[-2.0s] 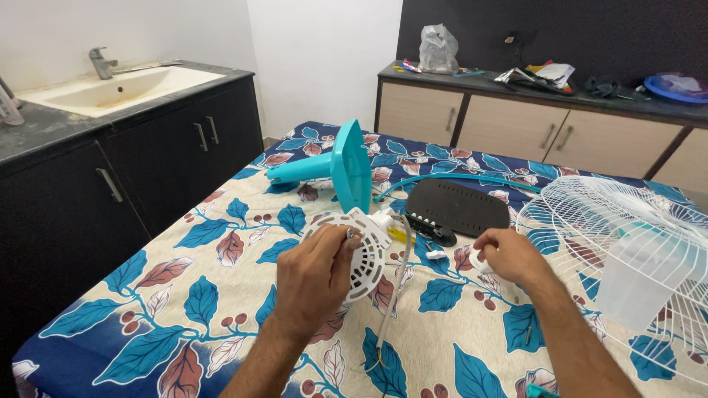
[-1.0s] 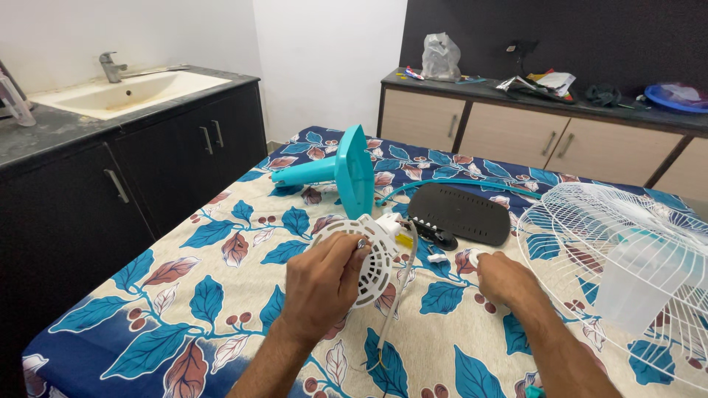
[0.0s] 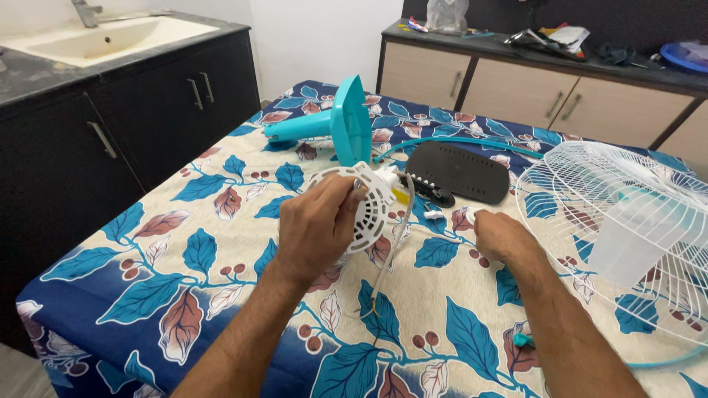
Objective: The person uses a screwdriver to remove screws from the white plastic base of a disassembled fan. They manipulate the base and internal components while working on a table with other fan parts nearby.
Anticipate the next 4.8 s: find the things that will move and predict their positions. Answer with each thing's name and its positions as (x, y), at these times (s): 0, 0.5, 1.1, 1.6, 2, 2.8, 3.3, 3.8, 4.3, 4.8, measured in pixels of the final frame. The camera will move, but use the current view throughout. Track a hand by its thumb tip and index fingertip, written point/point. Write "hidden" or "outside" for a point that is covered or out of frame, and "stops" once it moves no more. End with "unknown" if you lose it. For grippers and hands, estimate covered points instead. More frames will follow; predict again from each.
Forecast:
right hand: (485, 240)/(481, 242) (454, 227)/(451, 226) (377, 231)/(373, 220) (371, 229)/(373, 218) (369, 230)/(374, 219) (365, 229)/(371, 223) (374, 223)/(372, 218) (368, 228)/(372, 221) stops

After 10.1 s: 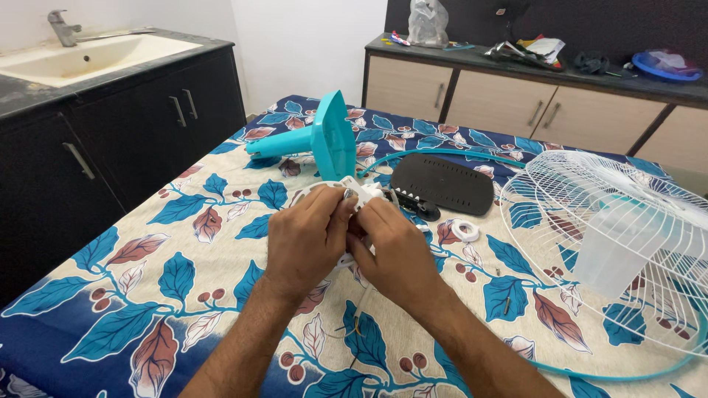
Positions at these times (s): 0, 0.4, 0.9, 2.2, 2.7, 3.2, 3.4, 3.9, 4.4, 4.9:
white fan motor housing with cord: (335, 219) (334, 219) (334, 218) (341, 217) (343, 218) (342, 218) (342, 218) (343, 219) (343, 220) (352, 224)
yellow screwdriver: hidden hidden hidden (446, 145) (381, 195) (383, 194) (382, 194) (375, 206) (381, 211) (396, 219)
left hand: (351, 199)/(346, 199) (348, 198)/(343, 200) (347, 195)/(339, 199) (355, 193)/(349, 195) (355, 193)/(349, 194) (354, 193)/(349, 197) (353, 194)/(349, 197) (357, 196)/(350, 196) (355, 196)/(350, 198) (366, 198)/(358, 200)
right hand: (349, 236)/(356, 227) (349, 235)/(357, 229) (349, 236)/(352, 221) (478, 128)/(474, 122) (399, 178)/(392, 165) (402, 179)/(396, 164) (396, 180)/(392, 167) (368, 195)/(377, 184) (377, 195)/(387, 182) (378, 218)/(400, 204)

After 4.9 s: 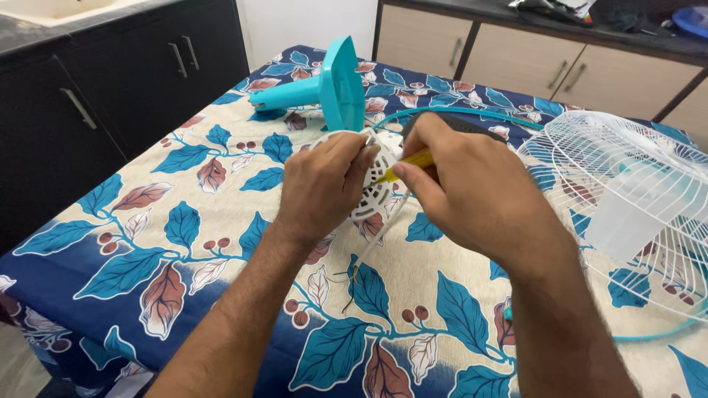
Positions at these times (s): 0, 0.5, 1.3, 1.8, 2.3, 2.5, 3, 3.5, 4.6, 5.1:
yellow screwdriver: (405, 167) (412, 180) (409, 184) (408, 176) (408, 178) (412, 187) (410, 182) (408, 180) (404, 181) (402, 180)
left hand: (373, 148)/(365, 150) (383, 161)/(370, 166) (381, 162)/(370, 168) (382, 163)/(372, 163) (385, 165)/(375, 166) stops
right hand: (386, 163)/(409, 152) (410, 178)/(430, 175) (406, 181)/(432, 177) (398, 173)/(422, 175) (389, 179)/(412, 172) (412, 180)/(440, 194) (400, 185)/(421, 180) (390, 187)/(405, 167) (391, 196)/(406, 171) (381, 185)/(408, 181)

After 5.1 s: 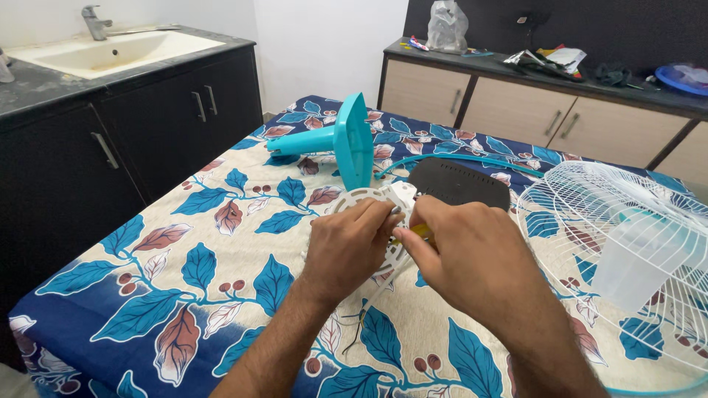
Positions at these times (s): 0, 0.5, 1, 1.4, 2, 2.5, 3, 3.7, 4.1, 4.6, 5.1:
white fan motor housing with cord: (370, 228) (371, 228) (368, 228) (368, 227) (369, 228) (365, 227) (366, 227) (369, 219) (358, 213) (347, 215) (341, 215)
yellow screwdriver: (416, 231) (417, 235) (413, 236) (415, 232) (422, 227) (401, 235) (399, 232) (463, 184) (457, 185) (483, 207) (445, 209)
left hand: (397, 218)/(388, 219) (396, 217)/(388, 216) (390, 213)/(382, 212) (391, 215)/(384, 212) (396, 219)/(387, 218) (387, 211)/(382, 209) (385, 212)/(382, 207) (380, 203)/(373, 201) (375, 181)/(368, 177) (359, 177)/(359, 180) (353, 176)/(352, 180)
right hand: (396, 236)/(422, 232) (401, 242)/(419, 233) (404, 245)/(419, 234) (393, 241)/(420, 234) (398, 235)/(414, 221) (403, 244)/(413, 225) (401, 247)/(404, 229) (459, 186)/(464, 187) (460, 191)/(458, 185) (475, 191)/(481, 199) (437, 215)/(438, 213)

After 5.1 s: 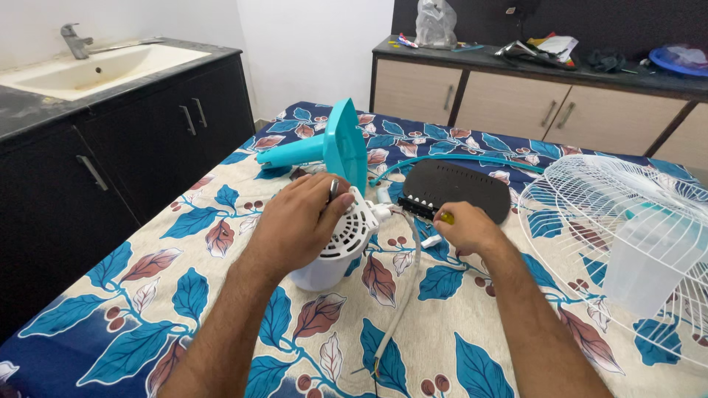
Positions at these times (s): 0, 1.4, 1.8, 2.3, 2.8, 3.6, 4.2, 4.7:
white fan motor housing with cord: (334, 238) (338, 243) (342, 266) (336, 281) (339, 267) (353, 277) (349, 296) (340, 305)
yellow screwdriver: (445, 218) hidden hidden hidden (381, 209) (383, 250) (389, 261) (384, 271)
left hand: (344, 195)/(344, 199) (345, 212)/(353, 215) (355, 257)/(364, 239) (344, 281)/(352, 248) (357, 264)/(338, 249) (367, 266)/(357, 260) (370, 268)/(366, 255) (351, 260)/(350, 251)
right hand: (437, 225)/(438, 223) (353, 240)/(345, 230) (350, 245)/(346, 237) (352, 238)/(354, 235) (358, 203)/(358, 202) (369, 236)/(376, 226) (370, 245)/(380, 234) (367, 252)/(377, 242)

